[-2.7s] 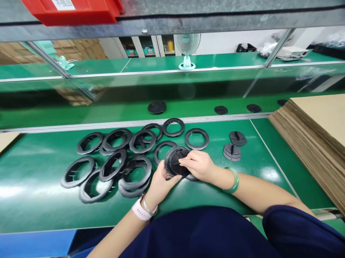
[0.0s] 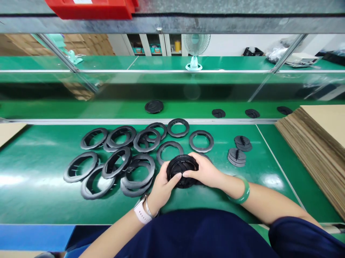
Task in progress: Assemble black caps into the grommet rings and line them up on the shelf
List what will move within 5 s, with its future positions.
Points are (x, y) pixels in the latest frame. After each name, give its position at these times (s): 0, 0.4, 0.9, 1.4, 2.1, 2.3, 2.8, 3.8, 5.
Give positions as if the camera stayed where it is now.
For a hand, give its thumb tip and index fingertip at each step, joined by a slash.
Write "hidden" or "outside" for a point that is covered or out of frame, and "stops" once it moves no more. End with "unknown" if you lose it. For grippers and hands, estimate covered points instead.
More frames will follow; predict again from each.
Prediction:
black grommet ring: (183, 171) (186, 172) (236, 128) (225, 126) (181, 101) (181, 107) stops
black round cap: (183, 171) (186, 172) (236, 128) (225, 125) (181, 100) (181, 106) stops
black grommet ring: (201, 163) (201, 163) (200, 168) (207, 183) (199, 173) (200, 173) (198, 173) (193, 161) (193, 163)
black round cap: (218, 113) (218, 113) (218, 113) (218, 113) (218, 113) (210, 112) (211, 116) (197, 159) (196, 160)
left hand: (179, 172)/(177, 163) (180, 172)/(177, 164) (198, 192)/(201, 179) (208, 202)/(207, 192) (190, 188)/(196, 183) (192, 187)/(195, 178) (197, 186)/(195, 177) (195, 174)/(189, 159) (194, 175)/(188, 162)
right hand: (182, 174)/(184, 161) (183, 174)/(185, 164) (224, 122)/(221, 121) (217, 124)/(214, 124) (196, 113)/(193, 108) (209, 114)/(208, 111) (210, 115)/(209, 115) (198, 165)/(193, 164) (197, 164)/(195, 164)

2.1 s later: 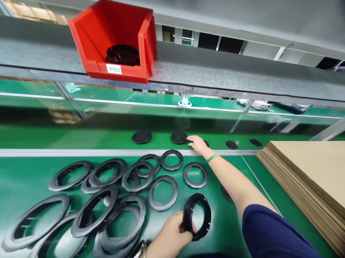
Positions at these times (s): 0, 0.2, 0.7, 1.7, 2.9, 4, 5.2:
black grommet ring: (197, 216) (198, 216) (196, 217) (190, 200) (190, 202) (192, 199) (196, 201)
black round cap: (206, 143) (202, 145) (205, 150) (197, 197) (196, 198) (196, 198) (199, 201)
left hand: (188, 239)/(195, 231) (191, 237)/(193, 223) (197, 235)/(194, 222) (193, 218)/(184, 197) (192, 219)/(184, 201) (194, 217)/(184, 197) (191, 206)/(189, 197)
right hand: (189, 145)/(186, 140) (201, 146)/(199, 142) (202, 148)/(202, 147) (196, 205)/(191, 204) (195, 204)/(192, 203) (200, 197)/(197, 184) (198, 200)/(198, 187)

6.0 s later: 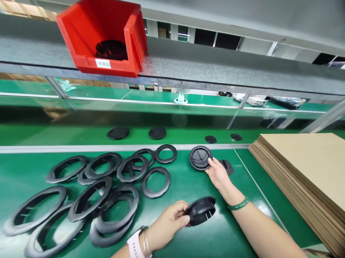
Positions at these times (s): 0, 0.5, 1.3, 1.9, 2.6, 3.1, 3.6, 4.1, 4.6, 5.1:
black grommet ring: (201, 158) (187, 136) stops
black round cap: (201, 157) (187, 135) stops
black grommet ring: (200, 211) (190, 199) (185, 190) (184, 186) (184, 186) (185, 187) (185, 187) (186, 185) (185, 189) (183, 191)
black round cap: (210, 139) (210, 139) (203, 145) (190, 181) (188, 183) (188, 184) (188, 185) (188, 183) (186, 188) (184, 190)
left hand: (192, 221)/(192, 217) (186, 216)/(186, 205) (185, 207)/(178, 196) (185, 203)/(177, 187) (185, 205)/(177, 190) (185, 205)/(177, 190) (185, 205)/(178, 189) (185, 203)/(176, 188) (181, 194)/(177, 186) (180, 193)/(177, 187)
right hand: (208, 158)/(205, 155) (189, 142)/(188, 137) (202, 145)/(201, 145) (186, 186)/(184, 187) (188, 190)/(183, 191) (186, 190)/(185, 191) (187, 190)/(181, 185) (189, 181)/(186, 172) (186, 183)/(188, 182) (182, 195)/(183, 184)

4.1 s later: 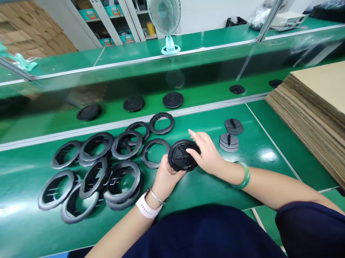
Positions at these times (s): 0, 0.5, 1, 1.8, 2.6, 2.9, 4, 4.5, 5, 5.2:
black grommet ring: (184, 156) (183, 160) (181, 163) (182, 137) (188, 89) (179, 95) stops
black round cap: (184, 156) (184, 160) (181, 163) (185, 136) (189, 89) (179, 94) stops
black grommet ring: (156, 153) (156, 153) (156, 153) (177, 164) (182, 158) (185, 162) hidden hidden (180, 156) (181, 156)
black round cap: (237, 90) (237, 90) (237, 90) (237, 90) (237, 90) (225, 84) (198, 167) (196, 162) (178, 158) (180, 157)
left hand: (187, 170)/(176, 156) (182, 163)/(177, 155) (180, 162)/(178, 156) (189, 177)/(184, 161) (181, 170)/(181, 163) (183, 170)/(185, 168) unknown
right hand: (188, 149)/(184, 141) (187, 151)/(188, 150) (183, 164)/(183, 152) (202, 126)/(199, 126) (203, 97)/(199, 91) (226, 91)/(225, 88) (174, 154)/(174, 149) (175, 155)/(176, 151) (182, 158)/(180, 157) (183, 158)/(180, 158)

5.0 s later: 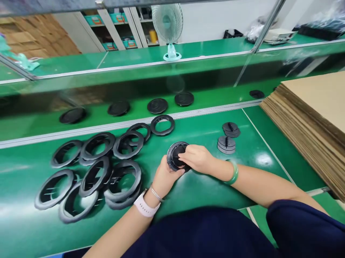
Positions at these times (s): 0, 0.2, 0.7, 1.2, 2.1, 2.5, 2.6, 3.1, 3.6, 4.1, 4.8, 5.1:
left hand: (185, 170)/(176, 157) (185, 170)/(176, 157) (184, 170)/(176, 156) (184, 171)/(176, 157) (184, 171)/(176, 159) (185, 172)/(177, 159) (185, 172)/(177, 159) (185, 170)/(176, 157) (185, 170)/(177, 156) (182, 163)/(177, 158) (181, 162)/(177, 158) (180, 161)/(177, 157)
right hand: (182, 157)/(181, 157) (184, 158)/(181, 158) (184, 159)/(180, 159) (184, 159)/(181, 160) (182, 160)/(179, 157) (183, 158)/(177, 152) (182, 158)/(177, 152) (189, 144)/(183, 138) (185, 149)/(186, 147) (184, 151)/(187, 148) (184, 161)/(184, 152) (183, 162)/(185, 153)

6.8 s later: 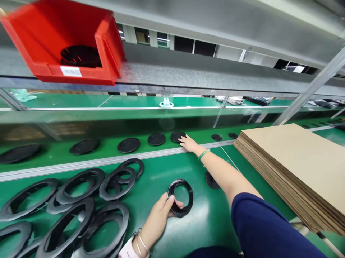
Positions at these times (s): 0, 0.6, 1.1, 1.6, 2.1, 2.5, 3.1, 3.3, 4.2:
black grommet ring: (180, 198) (176, 192) (175, 190) (172, 191) (173, 190) (174, 191) (175, 192) (174, 190) (176, 195)
black round cap: (212, 180) (215, 181) (195, 183) (174, 187) (175, 188) (175, 190) (176, 190) (176, 188) (176, 194)
left hand: (174, 194)/(179, 203) (178, 204)/(169, 196) (176, 205)/(168, 194) (177, 205)/(168, 191) (177, 205)/(168, 190) (177, 207)/(169, 193) (178, 208)/(170, 193) (178, 206)/(169, 191) (174, 197)/(171, 191)
right hand: (179, 144)/(176, 140) (210, 177)/(210, 174) (195, 181)/(193, 181) (178, 187)/(175, 188) (178, 191)/(174, 193) (178, 192)/(175, 193) (177, 191)/(170, 188) (178, 188)/(172, 183) (176, 197)/(176, 185)

